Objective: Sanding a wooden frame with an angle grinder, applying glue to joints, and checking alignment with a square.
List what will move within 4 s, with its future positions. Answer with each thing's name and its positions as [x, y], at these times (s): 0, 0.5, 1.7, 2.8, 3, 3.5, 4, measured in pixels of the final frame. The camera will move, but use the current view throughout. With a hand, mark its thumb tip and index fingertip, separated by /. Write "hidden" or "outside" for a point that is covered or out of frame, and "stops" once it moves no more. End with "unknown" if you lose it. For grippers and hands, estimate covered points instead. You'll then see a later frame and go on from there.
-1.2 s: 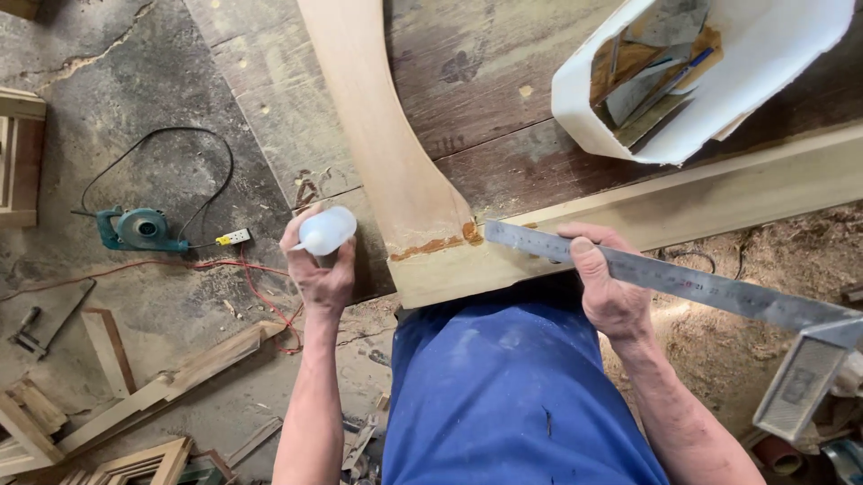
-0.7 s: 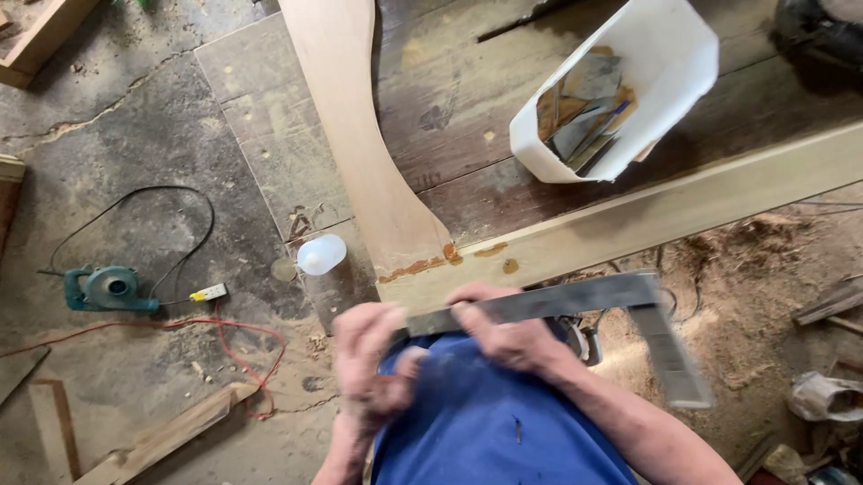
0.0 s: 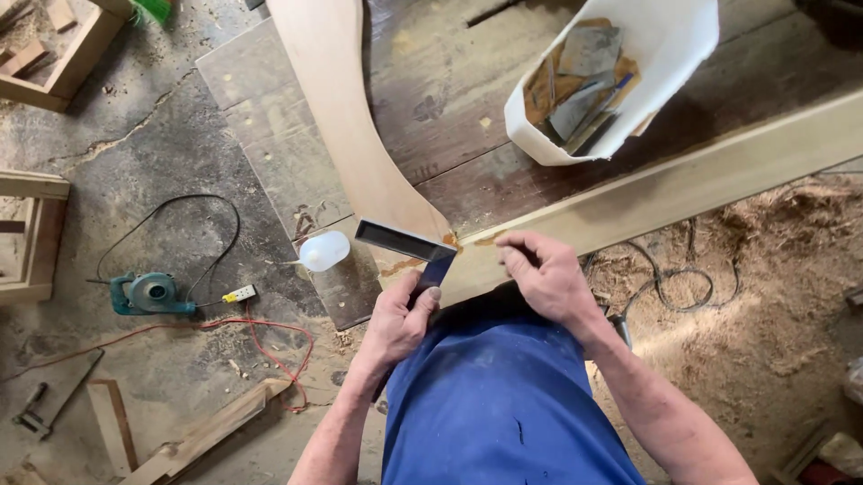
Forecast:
metal try square: [431, 273] [433, 276] [414, 312] [408, 305] [384, 343] [406, 331] [387, 236]
left hand: [434, 290]/[437, 292] [434, 295]/[423, 267] [431, 282]/[438, 270] [416, 287]/[427, 271] [407, 306]/[415, 292] [431, 284]/[431, 267] [452, 234]/[448, 245]
right hand: [500, 251]/[489, 244] [471, 232]/[471, 228] [459, 236]/[460, 236] [477, 218]/[482, 220] [484, 217]/[485, 220] [502, 260]/[490, 248] [682, 87]/[668, 73]

